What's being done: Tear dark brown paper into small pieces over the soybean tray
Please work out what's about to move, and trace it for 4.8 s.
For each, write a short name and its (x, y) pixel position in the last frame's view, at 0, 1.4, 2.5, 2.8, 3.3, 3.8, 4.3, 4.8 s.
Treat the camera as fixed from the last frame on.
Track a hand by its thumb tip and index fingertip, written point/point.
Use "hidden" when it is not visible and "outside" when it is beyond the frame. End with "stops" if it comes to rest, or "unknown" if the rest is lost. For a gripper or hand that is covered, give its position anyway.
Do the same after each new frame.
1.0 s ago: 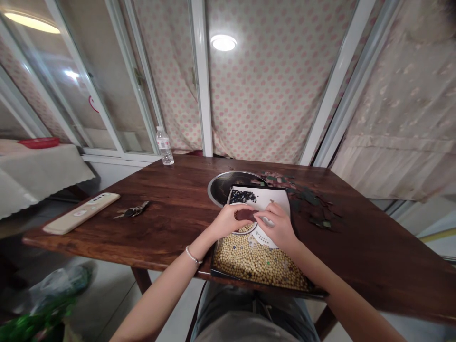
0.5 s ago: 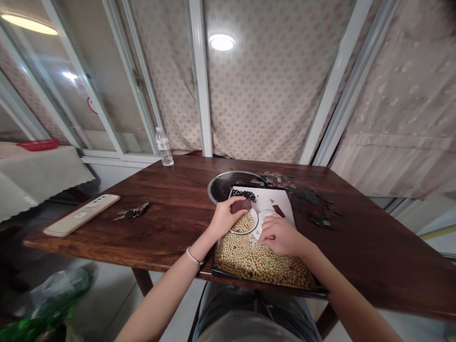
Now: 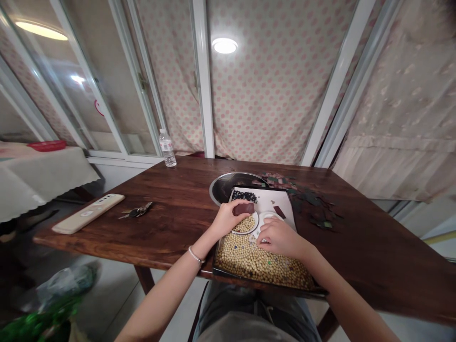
dark brown paper piece: (244, 209) (246, 218) (236, 200) (237, 200) stops
left hand: (249, 215)/(250, 203) (255, 225)/(258, 214) (243, 204)/(240, 195) (243, 204)/(241, 195) stops
right hand: (261, 244)/(262, 250) (257, 218)/(255, 222) (258, 237)/(252, 240) (258, 240)/(246, 243) (257, 249)/(250, 255) (255, 257)/(254, 256) (264, 260)/(263, 259) (265, 261)/(262, 259)

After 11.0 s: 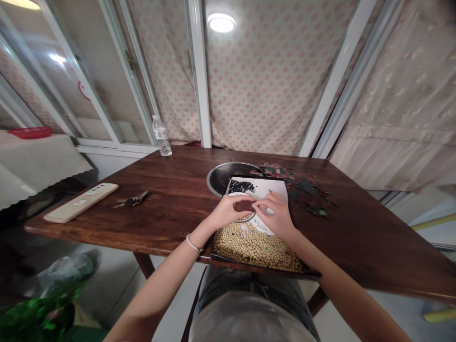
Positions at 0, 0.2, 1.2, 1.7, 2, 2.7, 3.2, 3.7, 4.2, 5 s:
dark brown paper piece: (244, 206) (243, 205) (243, 206) (236, 190) (237, 191) (240, 194) (242, 197) (245, 207) stops
left hand: (253, 214)/(256, 202) (253, 214)/(256, 202) (253, 214)/(256, 202) (244, 195)/(241, 184) (245, 196)/(242, 185) (248, 200)/(247, 188) (249, 204)/(249, 192) (254, 215)/(257, 204) stops
right hand: (256, 207)/(253, 209) (253, 210)/(250, 212) (255, 207)/(252, 209) (256, 209)/(255, 205) (259, 238)/(257, 238) (257, 237)/(256, 241) (257, 228)/(256, 229) (257, 206)/(253, 207) stops

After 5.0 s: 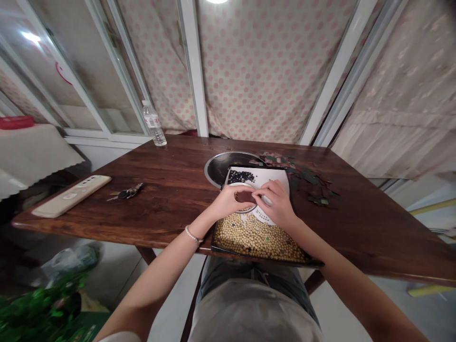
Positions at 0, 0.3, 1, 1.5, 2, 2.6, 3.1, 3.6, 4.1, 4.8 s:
dark brown paper piece: (244, 197) (245, 194) (245, 195) (230, 178) (241, 187) (241, 188) (242, 189) (243, 189) (220, 172) (228, 173)
left hand: (254, 204)/(258, 193) (254, 203)/(257, 190) (255, 204)/(258, 192) (240, 181)/(236, 172) (248, 194)/(248, 184) (249, 194)/(249, 185) (249, 196)/(250, 185) (250, 197)/(251, 185) (229, 173)/(223, 164) (237, 176)/(230, 165)
right hand: (257, 197)/(254, 198) (258, 197)/(255, 198) (257, 196)/(254, 198) (256, 200)/(252, 198) (251, 234)/(253, 238) (251, 236)/(251, 239) (253, 215)/(252, 217) (257, 196)/(254, 198) (262, 191)/(258, 191) (252, 221)/(249, 224)

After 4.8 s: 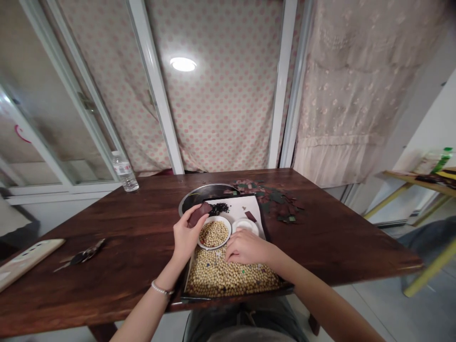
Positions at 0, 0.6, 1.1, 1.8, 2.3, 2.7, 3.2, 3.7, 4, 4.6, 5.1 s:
dark brown paper piece: (199, 214) (200, 214) (165, 205) (162, 204) (162, 205) (161, 205) (194, 216) (177, 212) (179, 212) (203, 219) (206, 227)
left hand: (207, 215)/(201, 205) (207, 217)/(201, 206) (165, 208)/(163, 211) (162, 208)/(160, 211) (160, 209)/(160, 210) (159, 209)/(159, 211) (194, 217)/(190, 209) (185, 210)/(178, 204) (188, 211)/(182, 205) (208, 224)/(206, 213) (214, 232)/(215, 219)
right hand: (229, 259)/(226, 263) (230, 261)/(228, 266) (282, 195)/(284, 204) (296, 201)/(293, 202) (299, 201)/(295, 201) (300, 202)/(296, 201) (258, 232)/(257, 231) (245, 255)/(243, 260) (246, 256)/(244, 260) (231, 235)/(231, 237) (217, 224)/(214, 226)

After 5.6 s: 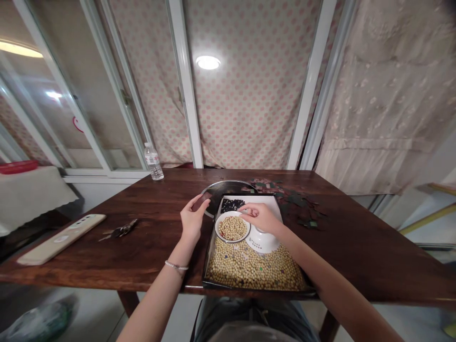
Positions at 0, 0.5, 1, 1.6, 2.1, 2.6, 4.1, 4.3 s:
dark brown paper piece: (202, 200) (220, 211) (215, 208) (217, 209) (218, 209) (212, 206) stops
empty white bowl: (262, 237) (262, 237) (262, 237) (262, 237) (262, 237) (265, 234) (273, 205) hidden
left hand: (209, 201)/(203, 195) (226, 213)/(222, 206) (222, 208)/(219, 203) (223, 211)/(220, 204) (223, 212)/(220, 205) (219, 207)/(215, 201) stops
right hand: (242, 215)/(240, 214) (243, 218)/(244, 224) (243, 218)/(252, 224) (242, 217)/(253, 226) (242, 217)/(253, 227) (261, 231)/(252, 212) (280, 197)/(268, 194) unknown

